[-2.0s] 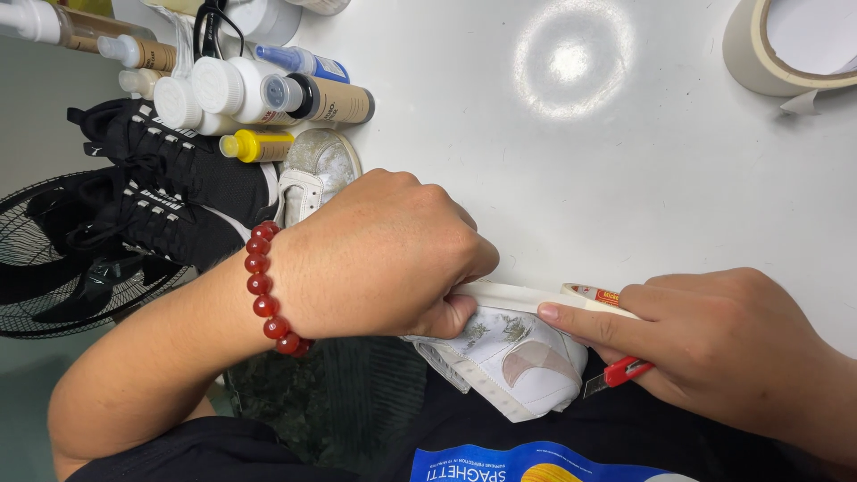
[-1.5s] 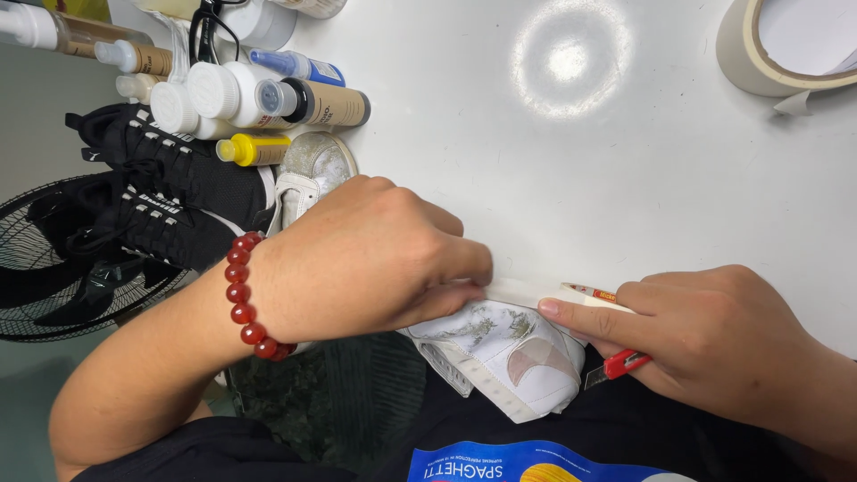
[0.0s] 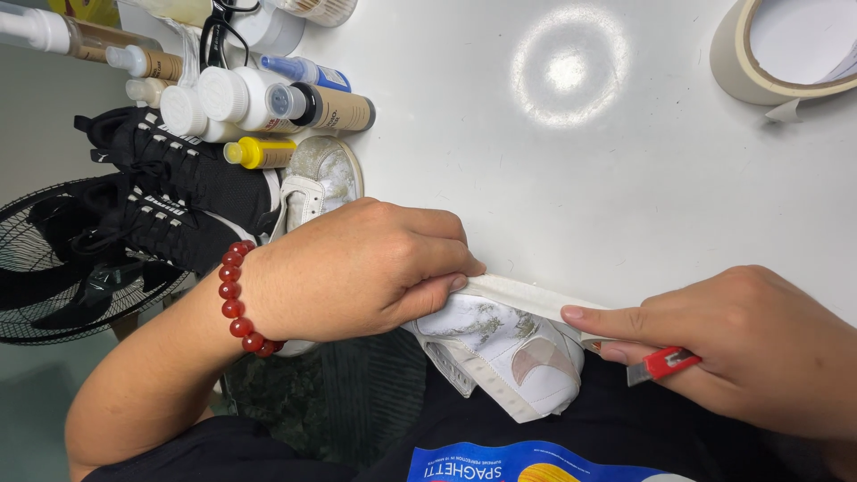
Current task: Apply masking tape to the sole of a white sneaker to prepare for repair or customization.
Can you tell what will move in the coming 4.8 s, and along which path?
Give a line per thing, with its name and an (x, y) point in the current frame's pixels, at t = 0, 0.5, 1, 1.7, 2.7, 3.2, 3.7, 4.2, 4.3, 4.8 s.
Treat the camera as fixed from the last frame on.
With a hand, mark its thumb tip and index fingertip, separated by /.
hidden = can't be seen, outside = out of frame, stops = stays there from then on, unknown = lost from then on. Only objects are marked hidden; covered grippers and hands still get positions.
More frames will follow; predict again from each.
white sneaker with pink swoosh: (501, 344) (502, 346) (506, 344) (494, 347) (497, 346) (484, 348) (480, 343) (483, 342) (479, 340) (480, 347)
narrow masking tape roll with orange core: (609, 328) (599, 303) (605, 290) (596, 312) (601, 336) (656, 303) (665, 298) (664, 299) stops
red utility knife: (669, 361) (621, 346) (652, 319) (565, 251) (579, 281) (649, 237) (671, 217) stops
left hand: (450, 286)/(469, 274) (485, 290)/(460, 280) (488, 293)/(482, 282) (464, 285)/(459, 280) (473, 290)/(461, 284) (461, 283)/(451, 284) (451, 293)/(448, 281) (480, 302)/(446, 282) (486, 284)/(441, 280) (452, 307)/(457, 294)
right hand: (627, 364)/(576, 322) (595, 345)/(535, 298) (596, 354)/(561, 264) (546, 270)/(511, 244) (541, 308)/(536, 298) (589, 271)/(604, 273) (610, 258)/(619, 258) (615, 263)/(619, 263) stops

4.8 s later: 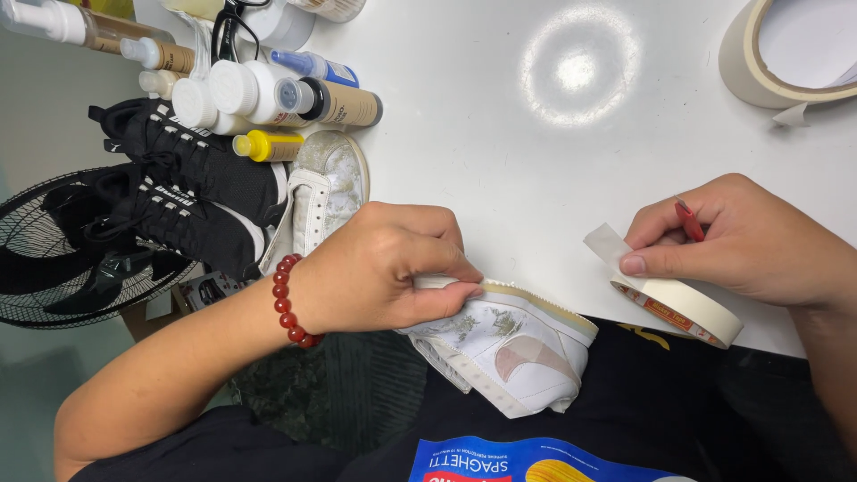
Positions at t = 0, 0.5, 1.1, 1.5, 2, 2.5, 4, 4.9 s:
narrow masking tape roll with orange core: (676, 307) (623, 325) (605, 323) (602, 328) (599, 329) (601, 335) stops
red utility knife: (690, 222) (591, 255) (566, 259) (563, 263) (560, 270) (562, 277) stops
left hand: (467, 297)/(471, 284) (471, 256)/(466, 265) (479, 270)/(464, 263) (476, 270)/(464, 265) (480, 269)/(464, 258) (474, 278)/(459, 275) (467, 285)/(467, 265) (466, 294)/(486, 246)
right hand: (629, 266)/(633, 269) (531, 292)/(547, 296) (514, 294)/(531, 299) (511, 296)/(525, 294) (516, 302)/(532, 297) (515, 305)/(524, 300) (503, 312)/(527, 300) (502, 315)/(531, 304)

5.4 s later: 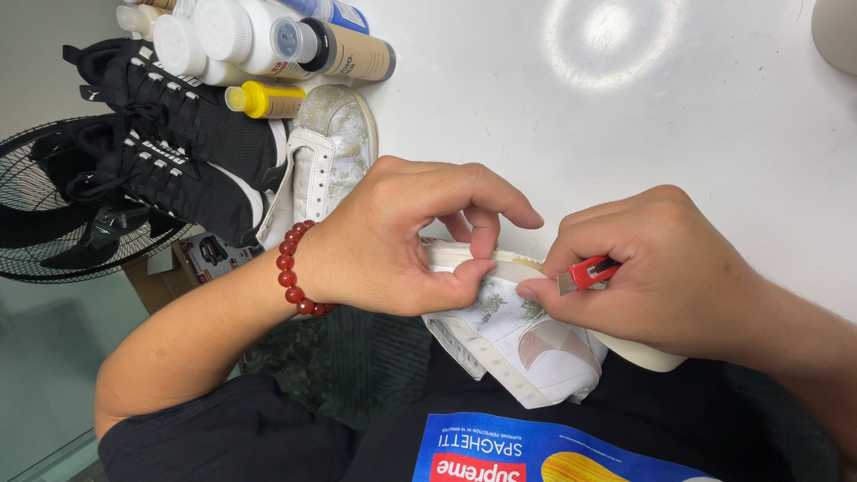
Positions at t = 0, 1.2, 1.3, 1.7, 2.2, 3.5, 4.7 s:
narrow masking tape roll with orange core: (632, 341) (637, 345) (637, 343) (640, 341) (647, 349) (635, 279) (631, 310)
red utility knife: (592, 273) (598, 274) (597, 272) (597, 265) (585, 256) (738, 284) (714, 403)
left hand: (476, 264)/(529, 219) (482, 272)/(526, 238) (482, 272)/(526, 238) (482, 266)/(535, 234) (493, 279)/(493, 235) (508, 260)/(517, 240) (503, 261)/(500, 251)
right hand: (532, 302)/(554, 293) (530, 304)/(564, 296) (537, 301)/(564, 295) (529, 296)/(559, 295) (528, 293)/(578, 302) (651, 350)/(619, 260) (629, 367)/(622, 299)

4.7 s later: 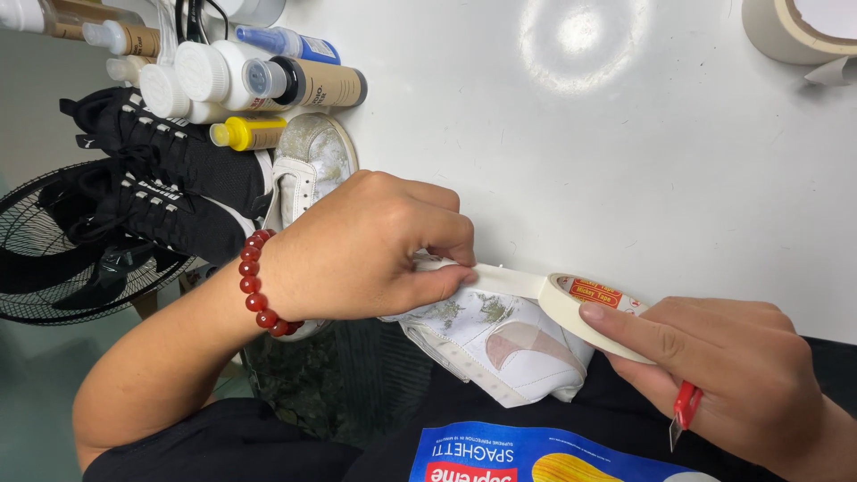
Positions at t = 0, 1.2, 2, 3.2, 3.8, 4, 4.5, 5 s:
red utility knife: (687, 403) (689, 409) (638, 408) (623, 375) (654, 382) (649, 384) (608, 388) (631, 385)
left hand: (465, 276)/(462, 266) (441, 287)/(435, 283) (452, 290)/(430, 284) (481, 292)/(488, 277) (451, 279)/(471, 271) (462, 287)/(483, 275) (487, 285)/(472, 285) (456, 289)/(478, 281)
right hand: (607, 371)/(591, 304) (601, 356)/(597, 295) (585, 359)/(564, 308) (578, 351)/(558, 293) (598, 357)/(580, 291) (597, 359)/(582, 294) (580, 361)/(562, 310) (614, 370)/(570, 307)

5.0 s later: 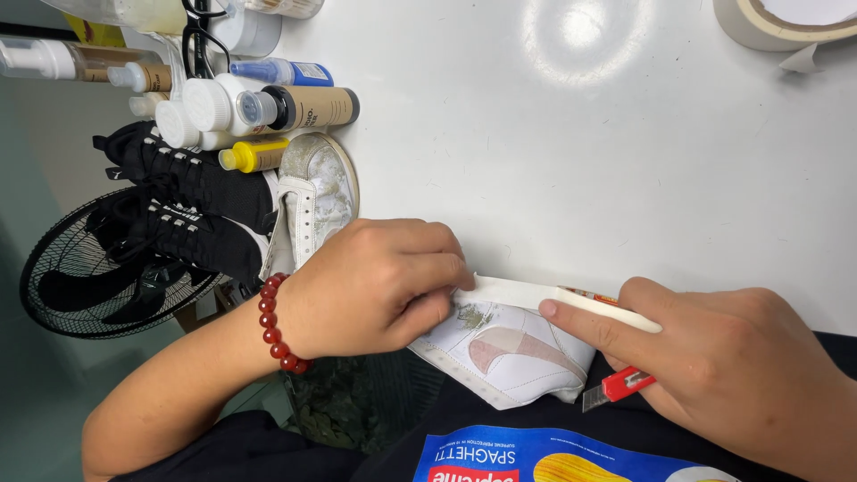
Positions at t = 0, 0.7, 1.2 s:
narrow masking tape roll with orange core: (608, 311) (594, 309) (585, 293)
red utility knife: (625, 383) (614, 328) (564, 344)
left hand: (439, 295)/(461, 286) (445, 322)/(475, 276) (440, 320)/(472, 278)
right hand: (609, 368)/(560, 306) (617, 332)/(560, 295) (582, 362)/(541, 292)

